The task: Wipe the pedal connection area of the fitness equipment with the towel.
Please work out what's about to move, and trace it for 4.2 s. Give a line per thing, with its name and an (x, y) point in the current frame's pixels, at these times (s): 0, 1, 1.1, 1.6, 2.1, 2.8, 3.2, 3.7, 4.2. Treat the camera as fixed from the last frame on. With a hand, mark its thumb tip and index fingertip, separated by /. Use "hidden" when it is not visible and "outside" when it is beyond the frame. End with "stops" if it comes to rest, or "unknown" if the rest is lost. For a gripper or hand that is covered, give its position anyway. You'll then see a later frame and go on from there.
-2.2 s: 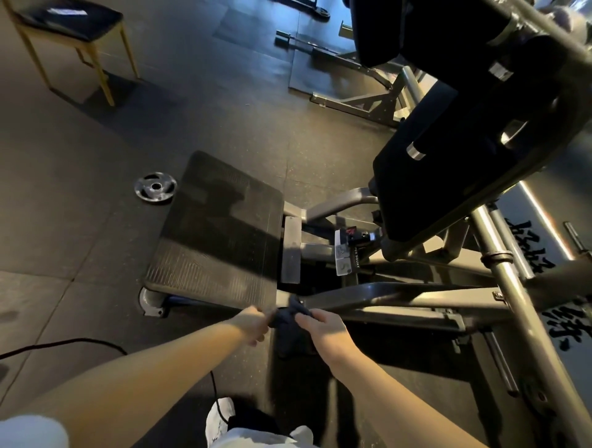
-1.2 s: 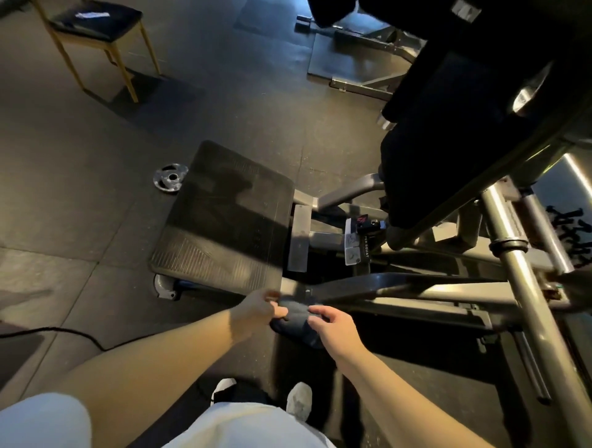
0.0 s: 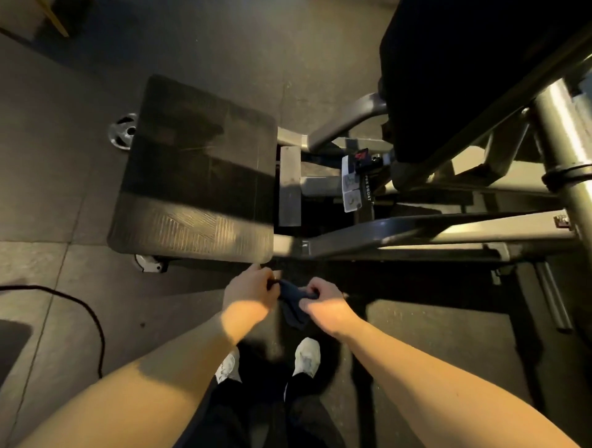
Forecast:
dark gray and green towel: (293, 301) (313, 254) (311, 248) (306, 240) (305, 248) (305, 251) (306, 251) (307, 249) (307, 245)
left hand: (279, 282)/(276, 277) (293, 251)/(292, 238) (293, 250)/(293, 238) (288, 253)/(286, 241) stops
right hand: (301, 304)/(302, 299) (310, 256)/(313, 249) (311, 247)/(312, 241) (307, 241)/(307, 237) (305, 255)/(303, 247) (307, 255)/(304, 247) (307, 258)/(304, 251) (307, 252)/(306, 248) (310, 244)/(307, 240)

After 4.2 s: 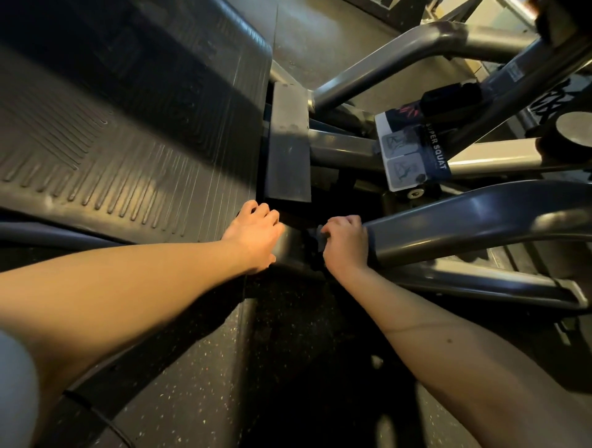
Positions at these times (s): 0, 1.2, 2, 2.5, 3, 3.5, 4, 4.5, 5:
dark gray and green towel: (321, 240) (324, 246) (305, 241) (302, 238) (297, 244) (292, 242) (270, 243) (306, 246) (302, 254)
left hand: (277, 255)/(276, 227) (268, 256)/(271, 227) (272, 256)/(272, 223) (272, 255)/(274, 223) (260, 237)/(251, 212) (255, 237)/(249, 216) stops
right hand: (328, 239)/(321, 231) (333, 251)/(327, 237) (308, 242)/(305, 226) (307, 241)/(307, 224) (303, 251)/(298, 232) (297, 252)/(292, 233) (270, 256)/(270, 240) (313, 269)/(309, 239) (308, 271)/(306, 243)

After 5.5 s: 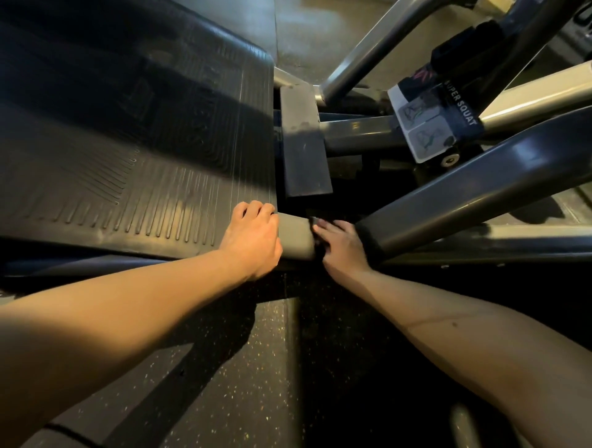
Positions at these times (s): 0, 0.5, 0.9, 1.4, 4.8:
dark gray and green towel: (318, 236) (339, 301) (328, 332) (248, 348) (36, 244)
left hand: (280, 237)/(272, 218) (303, 258)/(304, 237) (320, 341)/(321, 307) (240, 347)/(233, 341) (44, 246)/(42, 236)
right hand: (330, 251)/(318, 224) (346, 293)/(333, 276) (334, 316)/(323, 309) (262, 334)/(261, 328) unknown

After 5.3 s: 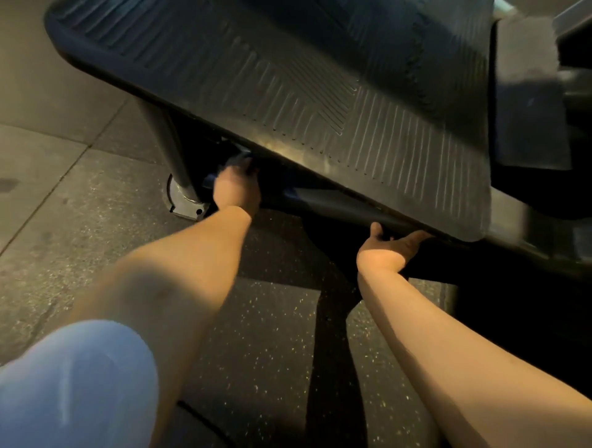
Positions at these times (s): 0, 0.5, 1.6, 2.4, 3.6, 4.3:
dark gray and green towel: (237, 166) (321, 209) (488, 245) outside outside outside
left hand: (253, 169)/(247, 159) (324, 230)/(322, 217) (496, 244)/(487, 213) outside outside outside
right hand: (378, 218)/(421, 227) (390, 242)/(433, 238) (522, 215)/(518, 203) outside outside outside

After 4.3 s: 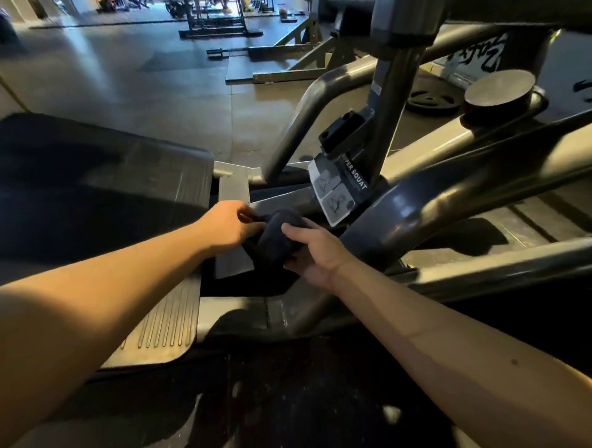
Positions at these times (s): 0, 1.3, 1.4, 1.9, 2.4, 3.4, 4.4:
dark gray and green towel: (278, 238) (263, 205) (285, 194) (287, 191) (286, 195) (241, 246) (236, 219)
left hand: (263, 223)/(261, 216) (241, 245)/(243, 219) (241, 246)/(243, 220) (241, 245)/(241, 218) (240, 245)/(241, 219) (222, 255)/(219, 245) (221, 257)/(223, 237)
right hand: (281, 231)/(275, 219) (270, 207)/(266, 200) (288, 196)/(289, 190) (287, 191)/(292, 189) (287, 200)/(289, 192) (247, 247)/(240, 246) (238, 227)/(234, 221)

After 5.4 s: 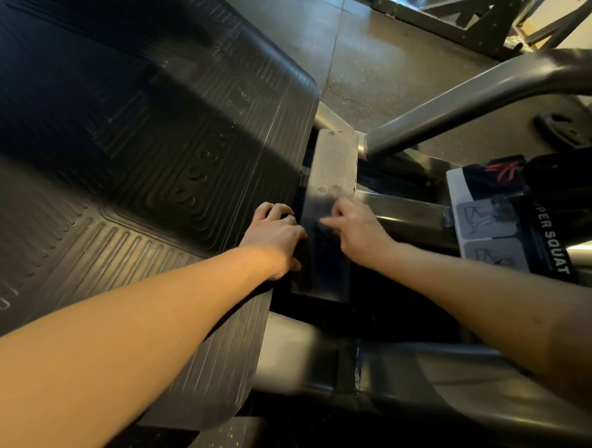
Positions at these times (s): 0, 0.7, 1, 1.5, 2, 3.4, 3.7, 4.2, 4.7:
dark gray and green towel: (327, 226) (330, 280) (339, 281) (337, 283) (338, 248) (326, 170) (325, 139) (331, 264) (233, 335)
left hand: (303, 261)/(307, 231) (303, 264)/(301, 237) (301, 264)/(299, 236) (302, 265)/(299, 236) (302, 265)/(301, 236) (307, 260)/(310, 221) (305, 261)/(310, 222) (297, 262)/(300, 254) (217, 344)/(234, 282)
right hand: (331, 229)/(319, 223) (334, 283)/(332, 284) (344, 292)/(335, 285) (346, 294)/(338, 287) (339, 251)/(329, 244) (338, 167)/(325, 163) (332, 144)/(321, 139) (328, 290)/(307, 270) (263, 325)/(241, 304)

